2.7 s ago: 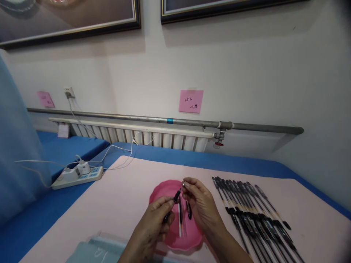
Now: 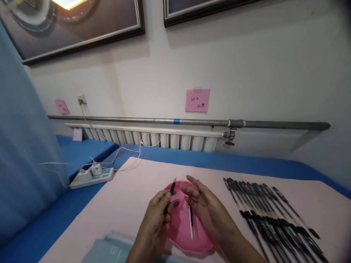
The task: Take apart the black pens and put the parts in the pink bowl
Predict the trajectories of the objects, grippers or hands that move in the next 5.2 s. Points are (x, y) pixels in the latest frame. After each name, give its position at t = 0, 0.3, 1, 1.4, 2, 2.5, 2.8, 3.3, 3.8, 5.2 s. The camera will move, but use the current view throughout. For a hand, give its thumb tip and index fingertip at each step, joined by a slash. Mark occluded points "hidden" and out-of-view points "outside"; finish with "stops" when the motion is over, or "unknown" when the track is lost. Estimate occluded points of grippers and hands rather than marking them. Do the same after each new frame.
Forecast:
black pen with grip: (171, 192) (180, 197) (182, 197) (183, 198) (182, 197) (184, 197) (182, 199) (180, 195) (182, 200) (181, 199)
black pen cap: (175, 202) hidden hidden hidden hidden hidden hidden hidden hidden (199, 183)
small metal pen tip: (175, 180) (185, 186) hidden hidden hidden (189, 189) (188, 188) (185, 187) hidden (187, 191)
left hand: (176, 191)/(172, 199) (182, 197)/(180, 202) (182, 202)/(186, 195) (184, 198)/(185, 201) (183, 203)/(185, 197) (185, 200)/(182, 203) (183, 201)/(184, 201) (179, 199)/(180, 199) (182, 203)/(185, 200) (181, 202)/(179, 204)
right hand: (196, 180)/(186, 177) (188, 186)/(181, 185) (188, 186)/(188, 190) (190, 187)/(185, 185) (189, 187)/(189, 192) (190, 189)/(184, 186) (188, 189)/(190, 194) (188, 188)/(185, 188) (186, 189)/(189, 198) (203, 179)/(203, 180)

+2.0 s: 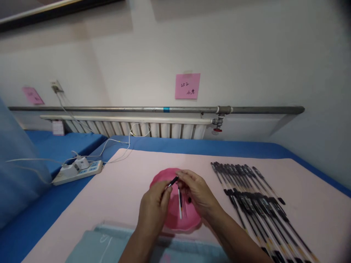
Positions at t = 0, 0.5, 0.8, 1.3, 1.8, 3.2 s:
left hand: (172, 188)/(175, 183) (173, 185)/(172, 188) (172, 187)/(173, 186) (169, 185)/(170, 184) (172, 188)/(175, 185) (170, 187)/(169, 189)
right hand: (178, 173)/(178, 178) (179, 174)/(174, 172) (177, 174)/(179, 179) (177, 174)/(174, 174) (176, 175)/(178, 182) (191, 164)/(192, 165)

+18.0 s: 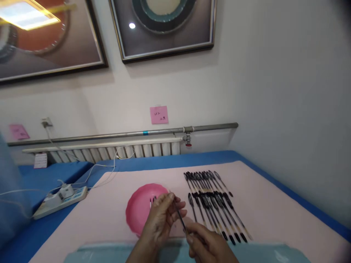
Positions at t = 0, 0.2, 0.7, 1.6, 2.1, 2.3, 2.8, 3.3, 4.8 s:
clear pen barrel: (180, 216) (153, 195) (128, 193) (128, 192) (130, 192) (132, 191) (136, 186) (128, 188) (178, 223)
black pen cap: (155, 199) (155, 199) (155, 199) (144, 200) (144, 201) (144, 200) (143, 200) (146, 212) (185, 218)
left hand: (173, 191)/(174, 194) (148, 183)/(148, 183) (130, 183)/(132, 183) (126, 184)/(126, 181) (127, 183)/(129, 181) (131, 183)/(134, 181) (139, 186)/(145, 185) (128, 184)/(133, 185) (180, 222)/(181, 230)

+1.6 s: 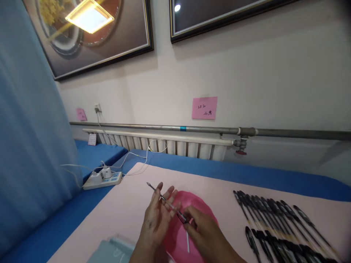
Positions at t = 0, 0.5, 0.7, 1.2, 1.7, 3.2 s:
clear pen barrel: (163, 199) (165, 200) (168, 200) (176, 198) (166, 199) outside
black pen cap: (182, 217) (182, 219) (182, 217) (183, 220) (189, 241) outside
left hand: (161, 189)/(161, 183) (164, 189)/(164, 184) (168, 191)/(170, 187) (182, 201)/(188, 201) (167, 194)/(172, 196) outside
right hand: (189, 222)/(186, 224) (189, 225)/(185, 226) (187, 224)/(182, 222) (186, 229)/(185, 222) (194, 251)/(194, 246) outside/(253, 257)

